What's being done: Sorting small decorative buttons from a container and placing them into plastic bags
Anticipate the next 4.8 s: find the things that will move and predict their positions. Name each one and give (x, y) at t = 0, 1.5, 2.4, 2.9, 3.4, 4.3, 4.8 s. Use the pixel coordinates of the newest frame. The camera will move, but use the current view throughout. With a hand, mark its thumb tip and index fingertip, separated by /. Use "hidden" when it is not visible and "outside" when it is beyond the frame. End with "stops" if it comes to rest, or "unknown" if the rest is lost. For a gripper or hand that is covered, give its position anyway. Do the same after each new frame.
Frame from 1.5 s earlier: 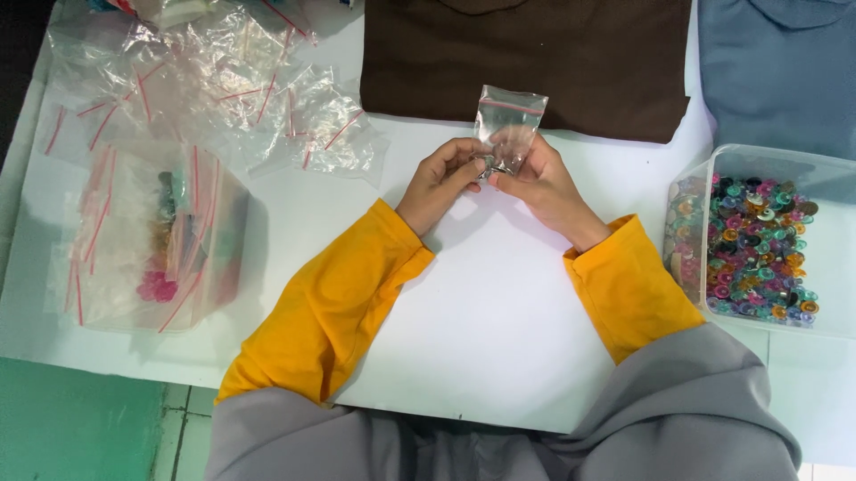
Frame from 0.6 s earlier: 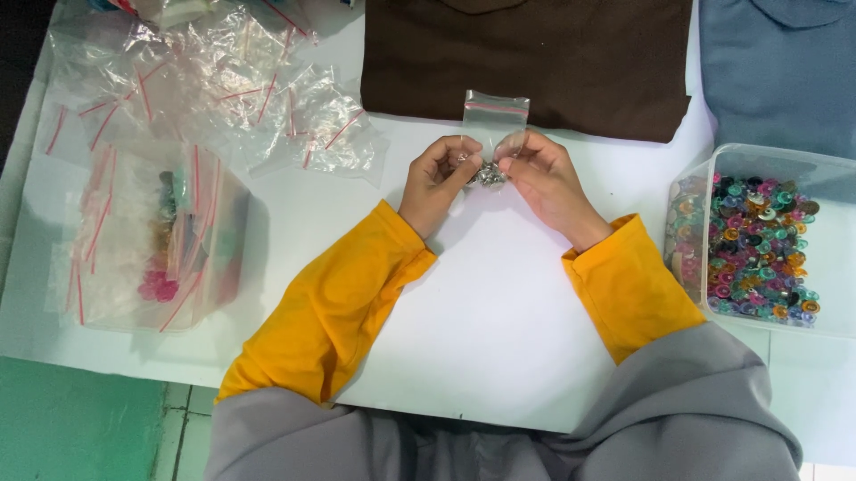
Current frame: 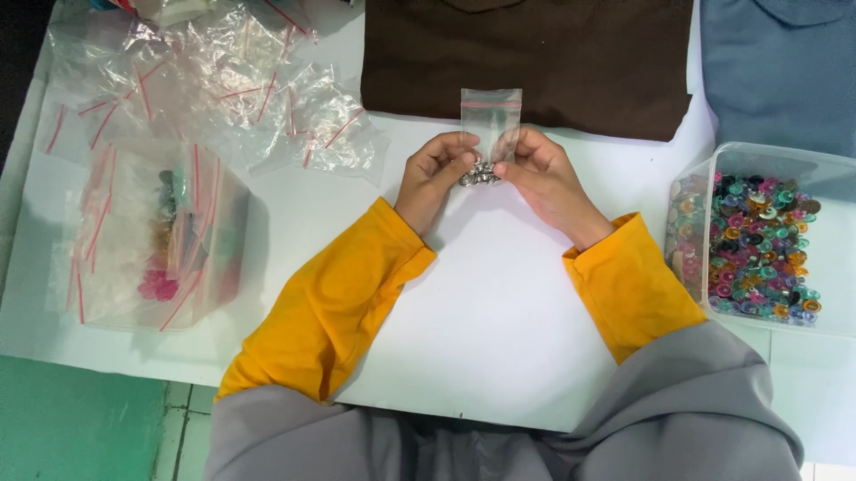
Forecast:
small zip bag of silver buttons: (488, 138) (497, 174) (483, 178) (483, 179) (485, 192) (483, 194) (481, 184)
left hand: (472, 155)/(477, 138) (492, 180)/(491, 188) (463, 142)/(465, 152) (465, 143)/(465, 154) (481, 162)/(477, 160) (477, 161)/(480, 166) (468, 146)/(464, 162)
right hand: (493, 167)/(497, 148) (510, 154)/(504, 145) (507, 144)/(509, 145) (510, 147)/(516, 153) (495, 164)/(504, 164) (493, 166)/(495, 165) (504, 156)/(506, 158)

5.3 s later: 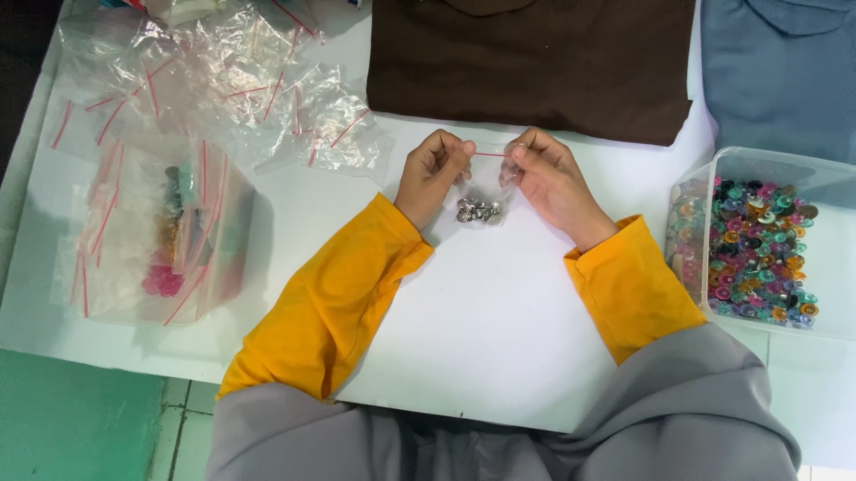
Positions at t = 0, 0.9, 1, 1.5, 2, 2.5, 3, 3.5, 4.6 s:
small zip bag of silver buttons: (484, 183) (488, 198) (488, 200) (485, 201) (481, 214) (419, 265) (40, 307) (36, 272) (86, 313)
left hand: (470, 144)/(465, 158) (490, 164)/(484, 174) (489, 167)/(481, 176) (483, 165)/(480, 171) (473, 183)/(472, 180) (406, 250)/(400, 247) (68, 291)/(70, 307) (60, 258)/(38, 270) (80, 329)/(59, 317)
right hand: (515, 149)/(517, 156) (497, 172)/(502, 171) (495, 172)/(500, 171) (497, 172)/(497, 172) (505, 186)/(505, 185) (442, 249)/(442, 239) (88, 225)/(97, 216) (47, 227)/(36, 221) (104, 300)/(73, 282)

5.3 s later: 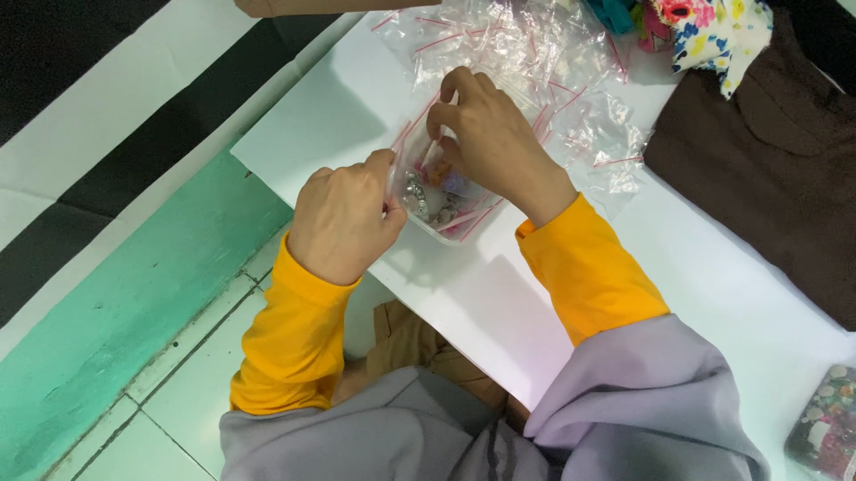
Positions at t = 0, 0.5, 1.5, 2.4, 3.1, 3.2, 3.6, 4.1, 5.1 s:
left hand: (386, 199)/(379, 181) (392, 183)/(404, 171) (407, 184)/(403, 143) (414, 162)/(397, 121) (492, 223)/(487, 202) (522, 262)/(523, 246) (561, 261)/(565, 244) (689, 331)/(700, 311) (821, 443)/outside
right hand: (447, 141)/(437, 136) (469, 142)/(459, 141) (462, 176)/(457, 173) (443, 209)/(421, 210) (487, 204)/(490, 181) (529, 208)/(533, 185) (594, 259)/(604, 236) (707, 331)/(725, 310) outside

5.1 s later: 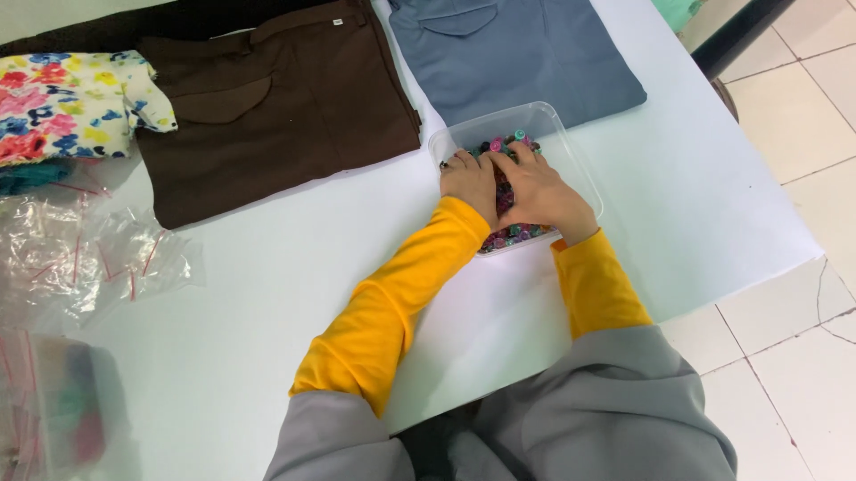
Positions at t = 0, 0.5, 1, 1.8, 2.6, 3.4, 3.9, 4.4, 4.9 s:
left hand: (486, 226)/(477, 160) (480, 188)/(483, 172) (488, 192)/(499, 137) (482, 161)/(485, 154) (474, 190)/(480, 182) (482, 179)/(484, 182) (475, 184)/(480, 183) (482, 176)/(487, 160) (488, 171)/(496, 146)
right hand: (495, 231)/(491, 155) (514, 186)/(502, 163) (502, 171)/(501, 146) (524, 142)/(513, 130) (497, 196)/(485, 171) (502, 173)/(486, 157) (497, 200)/(488, 184) (504, 165)/(500, 151) (505, 162)/(496, 143)

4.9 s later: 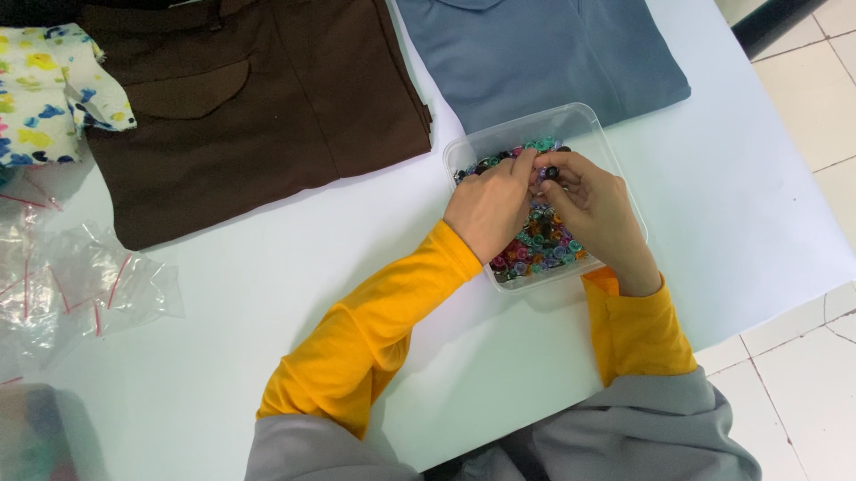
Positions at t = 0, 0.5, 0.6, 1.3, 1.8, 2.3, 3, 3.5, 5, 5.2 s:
translucent purple button: (540, 174) (540, 176) (539, 178) (532, 171) (526, 154) (529, 156) (527, 151) (529, 162) (329, 242) (328, 245)
translucent purple button: hidden hidden hidden hidden hidden hidden (558, 175) (537, 184) hidden (371, 267)
left hand: (517, 186)/(529, 156) (529, 189)/(550, 145) (529, 187)/(547, 150) (529, 180)/(534, 170) (524, 156)/(520, 155) (528, 161)/(523, 157) (525, 159)/(524, 148) (528, 170)/(527, 156) (330, 248)/(326, 238) (333, 251)/(329, 242)
right hand: (544, 183)/(533, 159) (548, 188)/(544, 163) (544, 189)/(539, 162) (545, 181)/(529, 164) (570, 169)/(547, 153) (518, 214)/(519, 211) (554, 182)/(553, 162) (535, 195)/(532, 180) (382, 338)/(376, 345) (364, 279)/(360, 267)

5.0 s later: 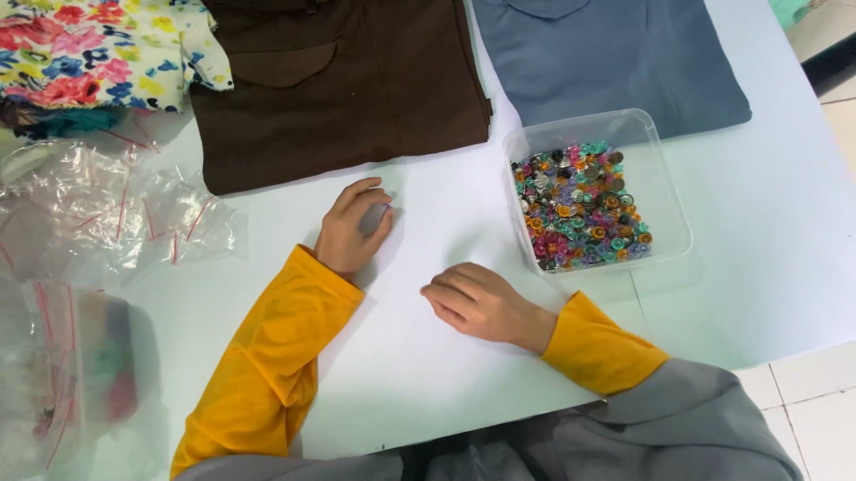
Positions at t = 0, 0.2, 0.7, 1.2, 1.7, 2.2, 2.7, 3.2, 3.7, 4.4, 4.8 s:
translucent purple button: hidden (420, 235) (428, 202) (427, 201) (429, 198) stops
left hand: (388, 210)/(387, 200) (388, 215)/(386, 207) (390, 219)/(388, 205) (392, 221)/(391, 207) (456, 235)/(458, 220) (546, 181)/(547, 181) (540, 190)/(542, 197) (554, 208)/(559, 191) (543, 201)/(534, 202) (572, 162)/(581, 144) (500, 174)/(528, 141)
right hand: (429, 290)/(423, 294) (416, 240)/(414, 229) (426, 205)/(416, 197) (428, 210)/(417, 197) (494, 238)/(490, 224) (565, 203)/(561, 177) (581, 184)/(572, 185) (586, 185)/(580, 171) (574, 202)/(562, 198) (582, 168)/(587, 155) (601, 157)/(596, 146)

